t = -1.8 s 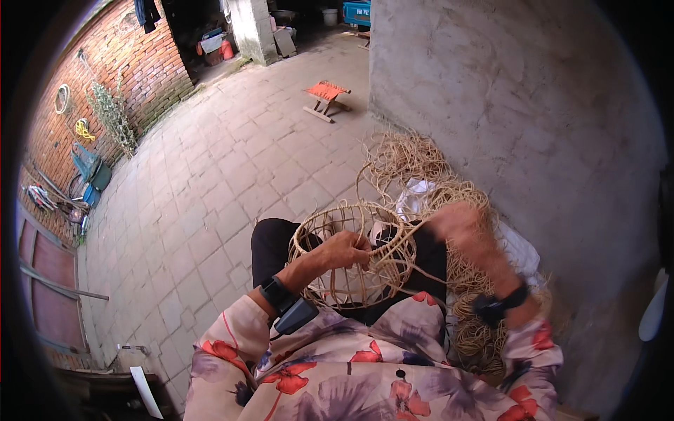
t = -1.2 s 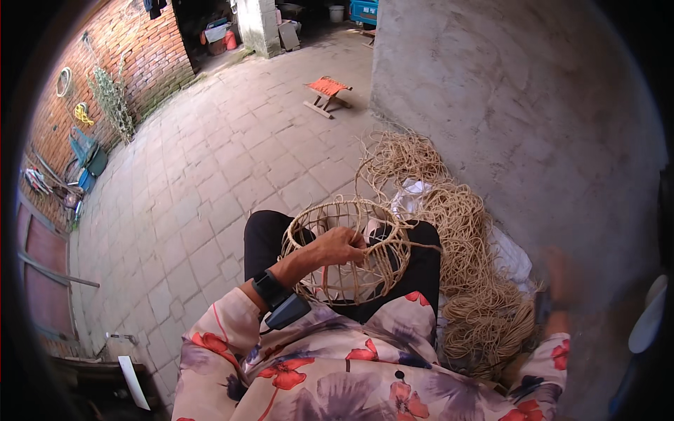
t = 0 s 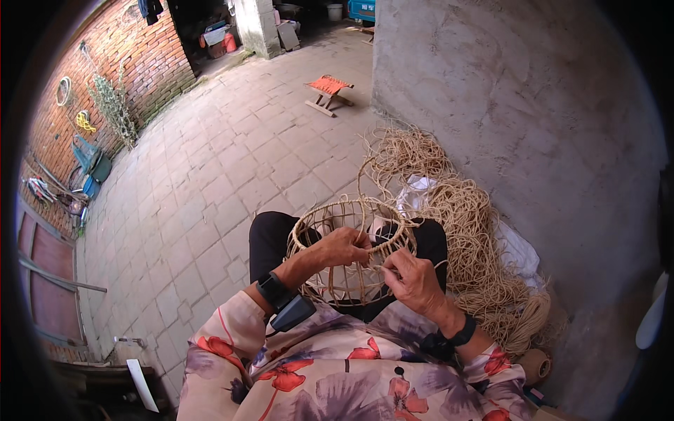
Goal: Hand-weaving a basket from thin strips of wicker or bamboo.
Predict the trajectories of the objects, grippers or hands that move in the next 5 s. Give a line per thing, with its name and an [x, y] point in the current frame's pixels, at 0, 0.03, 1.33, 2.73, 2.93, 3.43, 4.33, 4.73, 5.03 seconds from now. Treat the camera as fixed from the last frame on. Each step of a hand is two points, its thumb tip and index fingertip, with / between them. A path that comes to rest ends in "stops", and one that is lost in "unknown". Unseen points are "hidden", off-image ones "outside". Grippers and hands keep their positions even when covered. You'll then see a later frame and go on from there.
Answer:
long tan weaving strand: [388, 269] [387, 269] [382, 271] [375, 252] [376, 249] [378, 247] [383, 229] [365, 229] [373, 238]
left hand: [366, 257]/[364, 258] [366, 257]/[364, 258] [365, 258]/[364, 259] [369, 259]/[366, 258] [370, 259]/[366, 256] [371, 256]/[365, 253] [375, 267]/[364, 260] [370, 274]/[360, 268] [368, 259]/[363, 257]
right hand: [389, 270]/[393, 267] [387, 269]/[391, 267] [381, 273]/[384, 268] [374, 261]/[380, 258] [376, 258]/[382, 254] [384, 256]/[390, 256] [396, 209]/[393, 229] [371, 221]/[381, 243] [400, 209]/[392, 225]

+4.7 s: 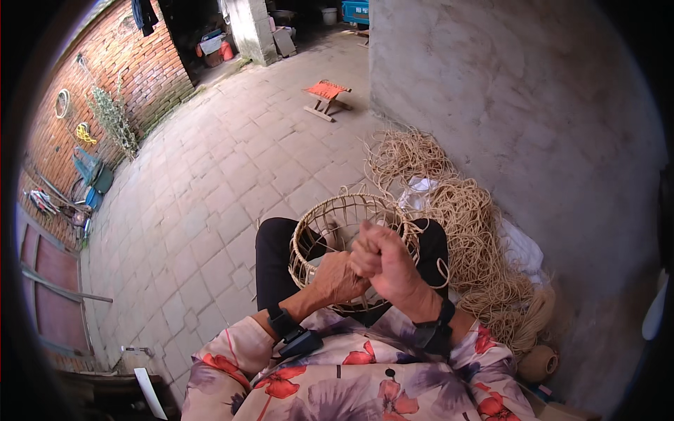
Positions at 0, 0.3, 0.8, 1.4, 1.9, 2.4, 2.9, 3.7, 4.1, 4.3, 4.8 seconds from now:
round wicker basket frame: [353, 250] [347, 252] [353, 250] [351, 250] [357, 248] [371, 247] [364, 246] [359, 239] [357, 237] [359, 237] [364, 238]
dark metal scissors: hidden hidden hidden hidden hidden hidden hidden hidden hidden [400, 291] [412, 324]
long tan weaving strand: [364, 234] [374, 242] [384, 255] [378, 258] [436, 282] [430, 249] stops
left hand: [372, 278]/[362, 272] [369, 263]/[364, 261] [362, 258]/[362, 250] [368, 268]/[365, 264] [367, 270]/[360, 267] [352, 264]/[347, 267] [342, 266]/[336, 271] [349, 262]/[345, 266] [349, 255]/[345, 259] [349, 256]/[346, 259] [347, 268]/[347, 267]
right hand: [369, 226]/[380, 247] [397, 213]/[391, 229] [403, 260]/[408, 250] [394, 210]/[403, 233] [370, 212]/[382, 238] [475, 255]/[472, 262] [429, 321]/[428, 327] [408, 298]/[412, 296] [403, 292]/[406, 290] [402, 294]/[408, 292] [412, 330]/[414, 331]

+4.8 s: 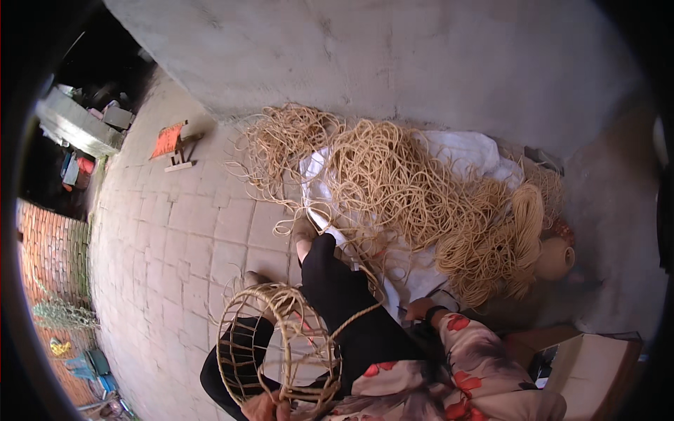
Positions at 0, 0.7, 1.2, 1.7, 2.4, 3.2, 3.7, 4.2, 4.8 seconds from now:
round wicker basket frame: [278, 347] [277, 397] [272, 397] [271, 394] [269, 401] [275, 395] [278, 393] [283, 377] [281, 385]
dark metal scissors: [404, 309] [353, 356] [369, 342] [374, 342] [324, 391] [282, 395] [342, 419] [332, 371] [299, 372]
long tan weaving strand: [356, 316] [356, 316] [356, 316] [356, 316] [356, 316] [356, 316] [356, 316] [296, 296] [271, 280]
left hand: [286, 401]/[286, 395] [276, 386]/[275, 374] [219, 381]/[213, 373] [257, 380]/[263, 374] [215, 374]/[227, 367] [223, 362]/[233, 356] [225, 365]/[233, 355] [265, 353]/[259, 342] [259, 355]/[263, 348]
right hand: [407, 317]/[411, 312] [360, 363]/[363, 347] [390, 355]/[382, 335] [401, 349]/[386, 324] [340, 411]/[332, 385] [301, 409]/[299, 384] outside/[349, 411] [345, 394]/[340, 364] [310, 396]/[313, 361]

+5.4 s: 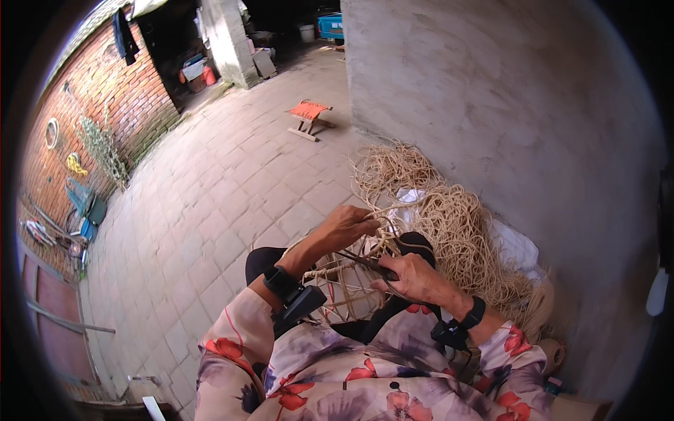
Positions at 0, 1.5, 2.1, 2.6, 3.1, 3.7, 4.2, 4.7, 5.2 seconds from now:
long tan weaving strand: [394, 223] [361, 202] [369, 224] [339, 183] [352, 195] [307, 213] [317, 235] hidden hidden
left hand: [378, 225]/[370, 233] [303, 185]/[306, 195] [134, 232]/[137, 230] [284, 180]/[295, 165] [299, 200]/[318, 217] [201, 213]/[205, 227] [288, 240]/[285, 240] [257, 270]/[251, 255] [374, 287]/[377, 286]
right hand: [376, 285]/[383, 271] [451, 240]/[440, 243] [527, 222]/[527, 226] [393, 179]/[393, 181] [394, 189]/[397, 192] [520, 211]/[523, 208] [356, 252]/[346, 262] [549, 249]/[548, 253] [474, 248]/[469, 250]

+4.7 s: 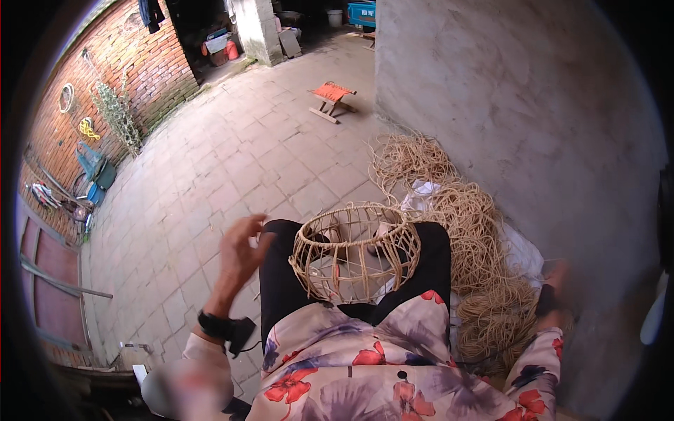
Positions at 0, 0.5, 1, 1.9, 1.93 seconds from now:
round wicker basket frame: [355, 254] [356, 250] [349, 214] [360, 197] [360, 196]
left hand: [273, 240]/[267, 225] [390, 270]/[393, 269] [284, 173]/[286, 178] [363, 300]/[369, 278] [362, 303]/[369, 280]
right hand: [557, 258]/[555, 262] [487, 246]/[481, 247] [450, 229]/[440, 234] [387, 195]/[380, 201] [386, 196]/[381, 198]

